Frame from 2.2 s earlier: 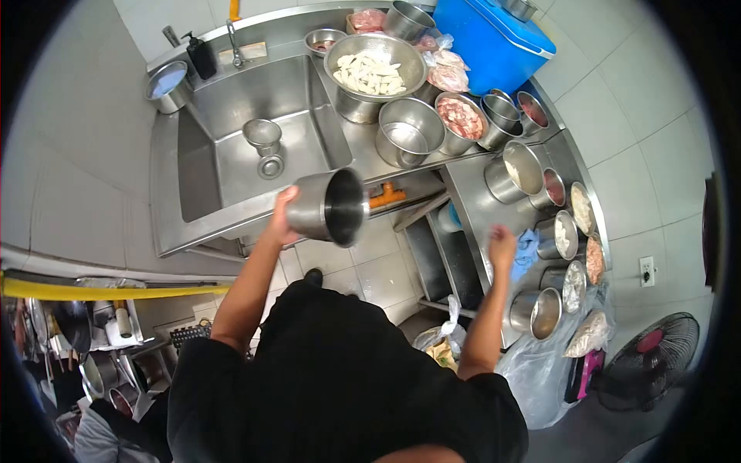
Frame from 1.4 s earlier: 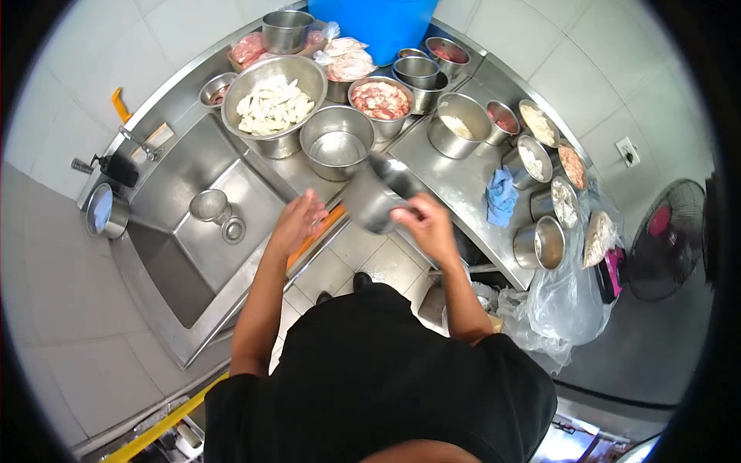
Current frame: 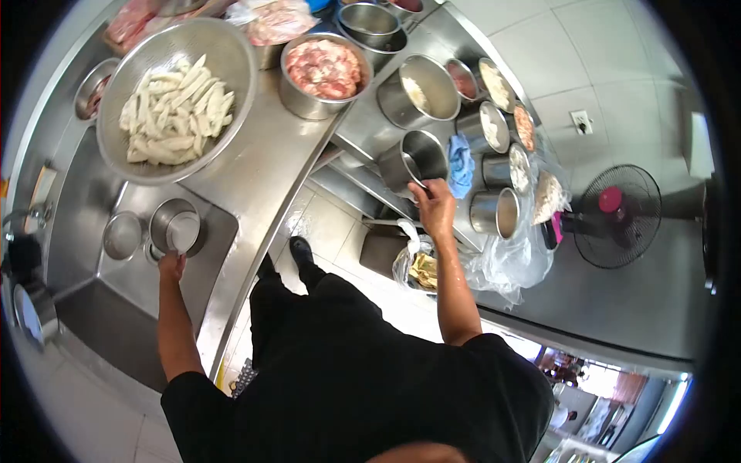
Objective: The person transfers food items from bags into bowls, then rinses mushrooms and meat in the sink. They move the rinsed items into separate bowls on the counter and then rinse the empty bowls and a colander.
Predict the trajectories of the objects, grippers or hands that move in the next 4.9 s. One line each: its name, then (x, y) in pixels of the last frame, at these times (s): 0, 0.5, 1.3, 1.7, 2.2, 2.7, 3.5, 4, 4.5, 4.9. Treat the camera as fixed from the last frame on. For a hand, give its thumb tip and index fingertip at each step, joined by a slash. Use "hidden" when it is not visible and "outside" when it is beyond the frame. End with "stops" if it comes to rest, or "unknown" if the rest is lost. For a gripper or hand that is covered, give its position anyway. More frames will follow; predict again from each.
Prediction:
tall steel pot: (413, 163) (413, 128) (421, 128) stops
large steel colander: (177, 100) (177, 100) (228, 130) (223, 120) (235, 127) (236, 128) (238, 130) stops
white food strips: (176, 112) (176, 112) (176, 112) (211, 140) (210, 143) (207, 149) (234, 127) (232, 127) (439, 110) (403, 121)
left hand: (176, 246)/(178, 249) (127, 208)/(133, 202) (173, 185)/(179, 175) (174, 175)/(174, 168) (185, 189)/(190, 185) (187, 185)/(196, 179) (176, 190)/(197, 176) (201, 243)/(233, 223) (301, 251)/(294, 245) (312, 249)/(304, 240)
right hand: (414, 187)/(422, 188) (409, 151)/(416, 150) (294, 165)/(247, 136) (273, 182)/(203, 148) (275, 180)/(216, 158) (250, 180)/(209, 157) (233, 103)/(222, 76) (243, 86)/(234, 79) (440, 108)/(430, 98) (401, 125)/(406, 105)

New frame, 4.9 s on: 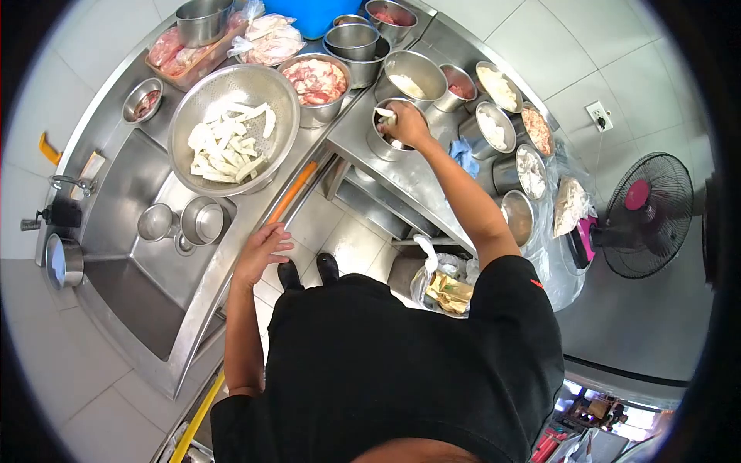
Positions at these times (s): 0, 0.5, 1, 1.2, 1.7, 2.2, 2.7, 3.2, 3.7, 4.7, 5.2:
tall steel pot: (395, 130) (397, 129) (393, 132) (372, 152) (179, 244) (178, 253) (168, 245) (136, 218) (197, 124) (144, 233) (186, 248)
white food strips: (391, 125) (396, 130) (391, 134) (366, 156) (173, 253) (176, 262) (168, 254) (139, 227) (197, 131) (143, 234) (186, 253)
left hand: (283, 228)/(285, 226) (308, 216)/(311, 212) (304, 226)/(306, 222) (310, 218)/(314, 200) (179, 281)/(162, 255) (178, 277)/(165, 262) (167, 271)/(157, 254) (128, 245)/(131, 225) (175, 135)/(172, 139) (125, 256)/(142, 235) (167, 271)/(180, 254)
right hand: (382, 125)/(388, 107) (415, 132)/(426, 129) (423, 137)/(427, 138) (408, 144)/(410, 150) (195, 176)/(194, 157) (214, 178)/(198, 125) (225, 167)/(192, 141) (221, 115)/(216, 101) (181, 62)/(177, 41) (222, 160)/(186, 154) (223, 167)/(201, 158)

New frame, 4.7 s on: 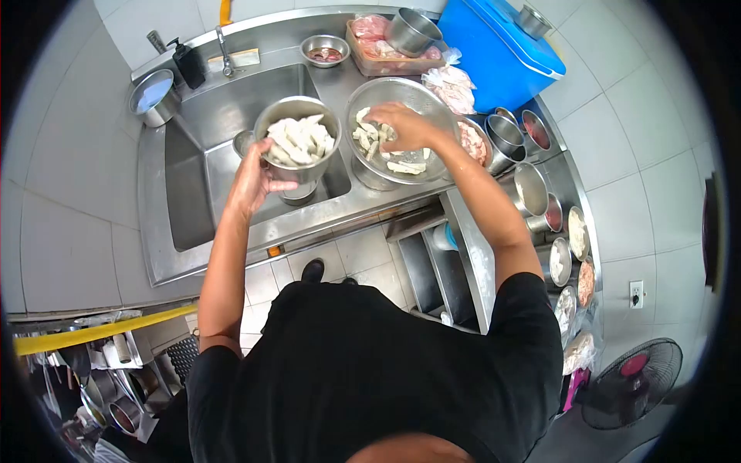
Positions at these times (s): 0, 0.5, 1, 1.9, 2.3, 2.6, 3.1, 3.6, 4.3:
tall steel pot: (298, 140) (313, 181) (296, 159) (322, 132) (313, 173) (343, 198) (349, 196) (348, 195) (333, 184)
white food strips: (299, 140) (314, 185) (297, 163) (325, 130) (314, 175) (345, 200) (349, 200) (349, 198) (331, 188)
left hand: (269, 139)/(284, 140) (284, 183)/(296, 182) (267, 164)/(282, 162) (290, 131)/(304, 130) (283, 179)/(300, 174) (315, 200)/(328, 197) (322, 197)/(332, 193) (321, 197)/(327, 191) (313, 190)/(319, 183)
right hand: (386, 147)/(365, 119) (376, 152)/(364, 132) (392, 126)/(393, 113) (423, 132)/(426, 128) (421, 139)/(421, 132) (411, 162)/(413, 155) (403, 149)/(403, 144) (384, 159)/(387, 135) (340, 192)/(337, 162)

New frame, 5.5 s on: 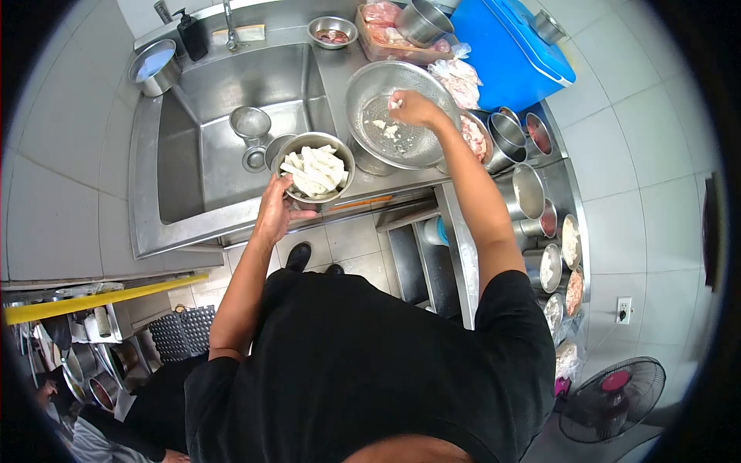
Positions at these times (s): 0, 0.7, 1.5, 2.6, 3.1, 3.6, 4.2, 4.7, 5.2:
tall steel pot: (314, 170) (306, 165) (299, 165) (302, 190) (352, 242) (422, 366) (379, 442) outside outside
white food strips: (314, 170) (306, 166) (298, 166) (301, 192) (351, 239) (421, 364) (378, 441) outside outside
left hand: (287, 175)/(298, 173) (279, 171)/(286, 162) (269, 169)/(282, 164) (274, 183)/(288, 175) (333, 231)/(349, 233) (415, 354)/(421, 354) (390, 439)/(382, 436) outside outside/(355, 456)
right hand: (393, 115)/(393, 111) (339, 127)/(344, 120) (382, 122)/(382, 118) (360, 107)/(369, 102) (437, 307)/(444, 306) (427, 396)/(448, 396) outside outside outside

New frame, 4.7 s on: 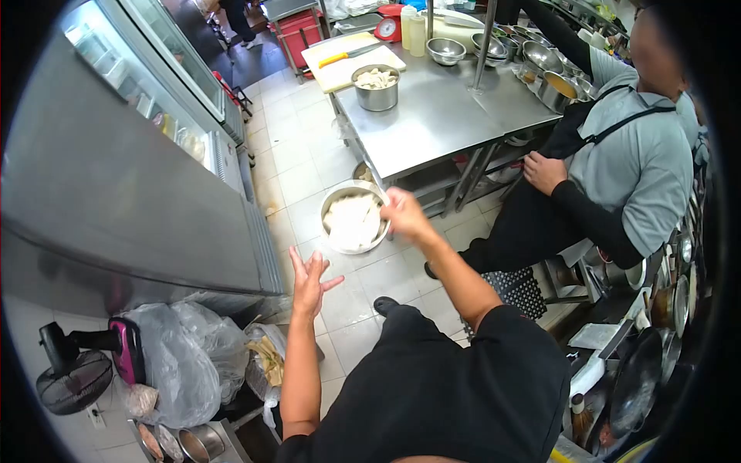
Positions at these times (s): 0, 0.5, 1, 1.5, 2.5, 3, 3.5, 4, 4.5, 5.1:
tall steel pot: (355, 218) (433, 95) hidden hidden hidden hidden hidden hidden hidden hidden
white food strips: (353, 221) (432, 88) hidden hidden hidden hidden hidden hidden hidden hidden
left hand: (317, 254)/(293, 252) (311, 312)/(312, 317) (301, 352)/(294, 361) outside outside outside outside outside outside outside
right hand: (379, 211)/(384, 210) (443, 95)/(444, 99) (283, 220)/(283, 218) (281, 444)/(274, 444) outside outside outside outside outside outside

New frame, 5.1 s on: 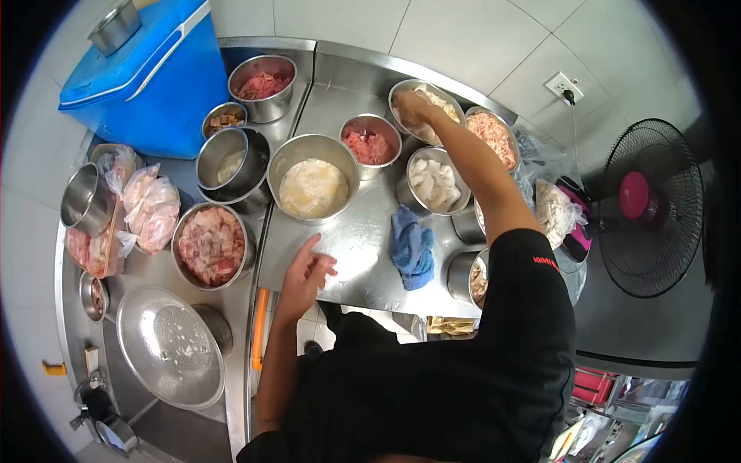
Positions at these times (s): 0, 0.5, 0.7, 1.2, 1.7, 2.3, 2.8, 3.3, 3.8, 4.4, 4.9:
steel pot of minced meat: (370, 144) (370, 144) (370, 144) (366, 144) (332, 68) (76, 434) outside (192, 462) (190, 454) (177, 458) (244, 434)
left hand: (330, 265)/(326, 243) (326, 213)/(326, 218) (373, 208)/(371, 212) (345, 130)/(334, 124) (305, 70)/(300, 72) (69, 420)/(77, 417) outside outside outside (184, 462)/(184, 454) (234, 449)/(224, 425)
right hand: (407, 118)/(402, 110) (442, 111)/(433, 102) (442, 111)/(439, 106) (449, 109)/(444, 107) (437, 82)/(439, 81) (60, 252)/(67, 237) (99, 365)/(106, 359) (113, 392)/(117, 392) (112, 379)/(102, 373) (167, 450)/(162, 449) (245, 452)/(258, 442)

